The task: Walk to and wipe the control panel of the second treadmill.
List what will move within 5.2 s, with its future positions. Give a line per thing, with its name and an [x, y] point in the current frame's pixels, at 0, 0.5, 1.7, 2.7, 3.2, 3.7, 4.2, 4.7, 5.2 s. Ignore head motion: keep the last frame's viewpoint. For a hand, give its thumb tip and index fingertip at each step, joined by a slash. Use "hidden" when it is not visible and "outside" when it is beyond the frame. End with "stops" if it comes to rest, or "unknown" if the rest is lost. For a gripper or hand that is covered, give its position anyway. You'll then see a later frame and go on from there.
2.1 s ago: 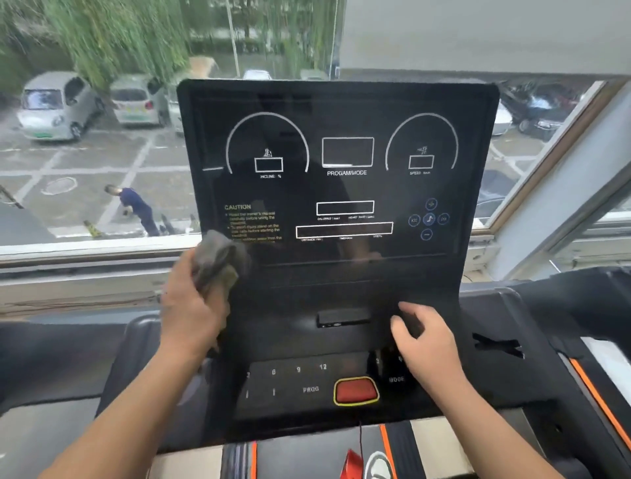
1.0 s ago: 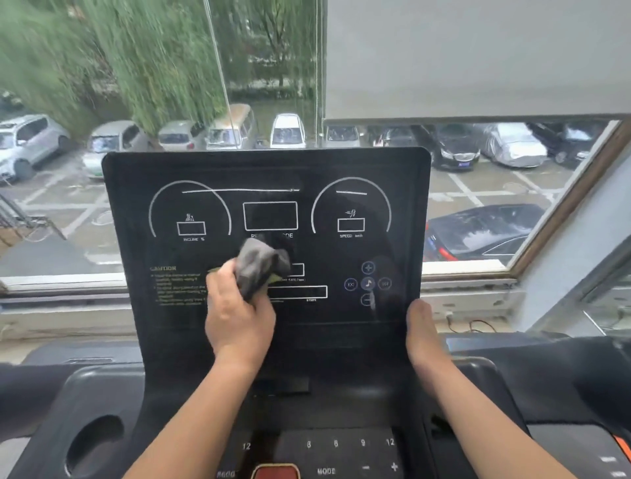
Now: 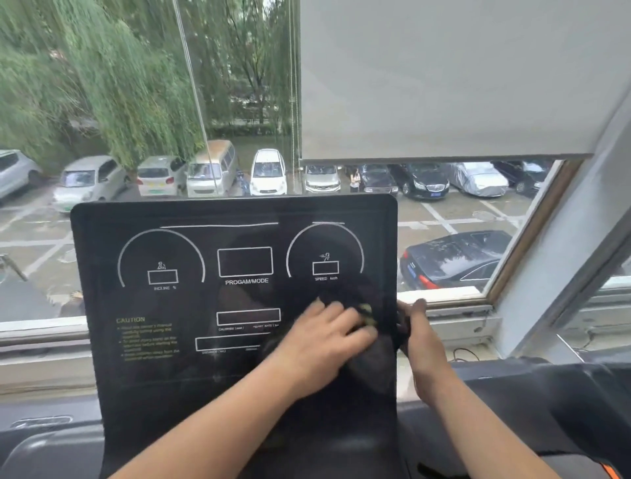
green and gray cleaning cloth: [367, 326] [401, 302] [394, 370] [238, 429] [55, 330] [33, 170] [119, 278] [145, 386] outside
left hand: [337, 344]/[366, 331] [372, 313]/[394, 290] [366, 395]/[385, 351] [213, 442]/[234, 408] [60, 351]/[39, 331] [23, 204]/[12, 171] [126, 321]/[128, 280] [135, 417]/[133, 392] outside/[39, 467]
right hand: [415, 301]/[376, 308] [379, 325]/[369, 313] [421, 341]/[397, 349] [332, 399]/[320, 387] [170, 393]/[152, 390] [207, 224]/[213, 189] [211, 219]/[231, 184] [134, 370]/[132, 348] outside

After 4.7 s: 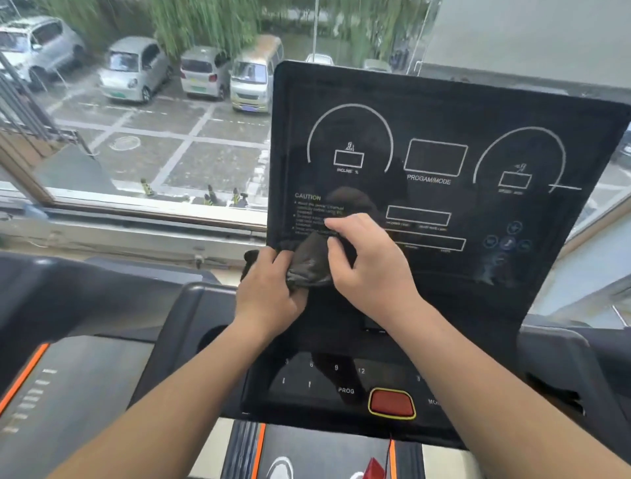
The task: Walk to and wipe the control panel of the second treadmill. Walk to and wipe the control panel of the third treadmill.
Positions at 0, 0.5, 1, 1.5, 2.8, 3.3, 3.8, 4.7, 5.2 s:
green and gray cleaning cloth: [308, 262] [265, 340] [313, 384] [488, 386] outside hidden hidden hidden hidden
left hand: [302, 284]/[295, 264] [221, 326]/[227, 305] [280, 328]/[287, 308] [408, 355]/[427, 342] outside unknown
right hand: [335, 242]/[328, 223] [255, 367]/[268, 324] [323, 374]/[334, 362] [494, 371]/[501, 371] outside unknown

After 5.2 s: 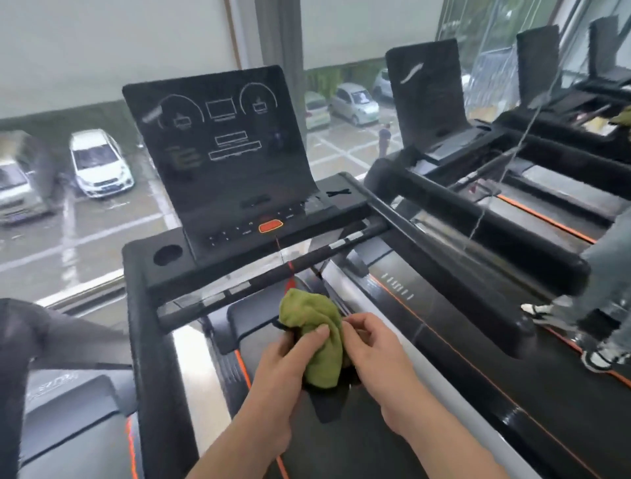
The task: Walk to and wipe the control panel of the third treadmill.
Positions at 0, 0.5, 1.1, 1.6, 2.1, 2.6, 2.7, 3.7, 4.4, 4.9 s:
green and gray cleaning cloth: [315, 341] [289, 190] [240, 151] [133, 104] [153, 89] [176, 120] [158, 92] [215, 144] [210, 160] [240, 129]
left hand: [328, 334]/[333, 323] [294, 177]/[298, 183] [233, 135]/[241, 150] [140, 96]/[132, 103] [158, 100]/[142, 82] [177, 129]/[165, 115] [161, 101]/[147, 86] [210, 163]/[207, 137] [202, 182]/[201, 152] [239, 149]/[229, 121]
right hand: [338, 321]/[333, 327] [300, 182]/[299, 188] [252, 127]/[250, 130] [197, 70]/[188, 66] [194, 78]/[185, 74] [196, 84]/[186, 75] [196, 83]/[186, 75] [196, 82]/[186, 76] [204, 80]/[201, 73] [254, 70]/[257, 70]

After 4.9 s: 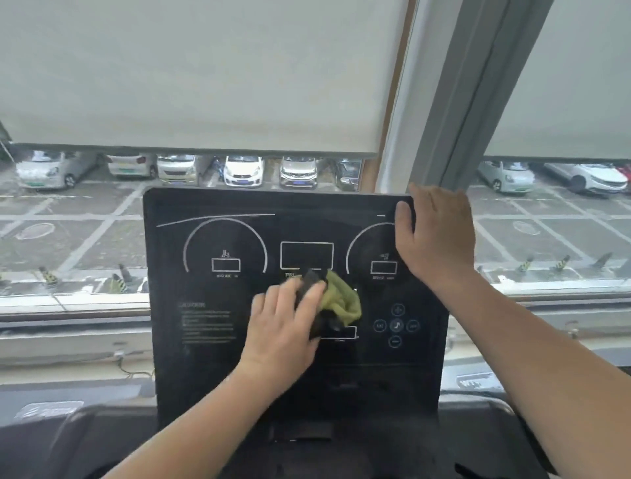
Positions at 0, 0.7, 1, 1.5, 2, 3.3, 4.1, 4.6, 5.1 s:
green and gray cleaning cloth: [331, 301] [370, 276] [366, 239] [432, 280] [461, 294] [455, 344] [437, 341] [456, 449] [417, 446]
left hand: [314, 337]/[316, 283] [347, 299]/[358, 255] [361, 268]/[354, 228] [408, 305]/[422, 260] [437, 315]/[458, 275] [422, 360]/[442, 327] [408, 366]/[423, 326] [431, 478]/[441, 426] [403, 475]/[407, 425]
right hand: [406, 204]/[412, 197] [447, 201]/[425, 195] [448, 200]/[427, 192] [463, 192]/[433, 190] [479, 184]/[445, 185] [460, 202]/[435, 196] [460, 301]/[432, 302] [501, 410]/[469, 412] [488, 446]/[463, 442]

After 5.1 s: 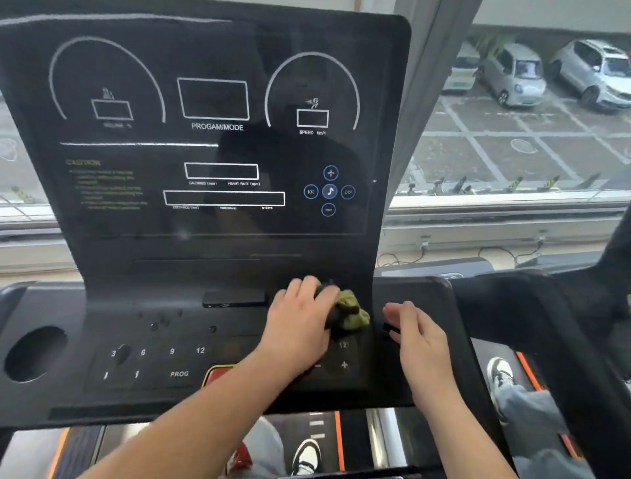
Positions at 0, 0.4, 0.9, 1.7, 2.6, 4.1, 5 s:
green and gray cleaning cloth: [344, 310] [374, 353] [283, 338] [332, 355] [128, 332] [101, 341] [79, 357]
left hand: [328, 332]/[337, 293] [359, 389]/[359, 351] [273, 358]/[274, 324] [324, 377]/[340, 349] [103, 367]/[116, 330] [86, 318]/[84, 299] [31, 371]/[49, 338]
right hand: [407, 305]/[386, 304] [400, 323]/[382, 318] [376, 317]/[361, 313] [364, 323]/[356, 318] [176, 345]/[160, 346] [81, 377]/[102, 323] [56, 387]/[77, 359]

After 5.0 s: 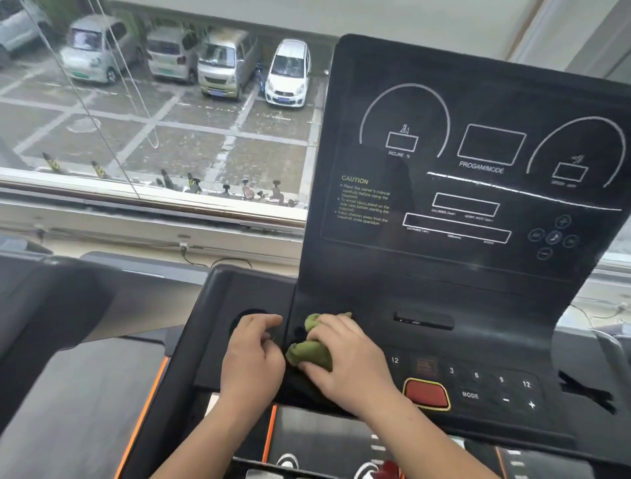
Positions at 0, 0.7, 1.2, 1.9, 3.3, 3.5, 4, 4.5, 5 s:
green and gray cleaning cloth: [314, 344] [305, 319] [373, 348] [496, 337] [345, 299] [365, 289] [398, 100] [395, 141] [412, 143]
left hand: [263, 346]/[281, 321] [263, 361]/[280, 330] [336, 339]/[351, 311] [422, 339]/[439, 329] [374, 325]/[348, 268] [374, 319]/[377, 256] [399, 130]/[379, 69] [373, 155]/[383, 100] [390, 160]/[410, 102]
right hand: [301, 367]/[309, 345] [295, 335]/[302, 324] [373, 353]/[381, 346] [508, 317]/[515, 316] [350, 269]/[358, 294] [374, 255]/[372, 284] [547, 63]/[531, 63] [544, 85]/[527, 66] [544, 89]/[526, 62]

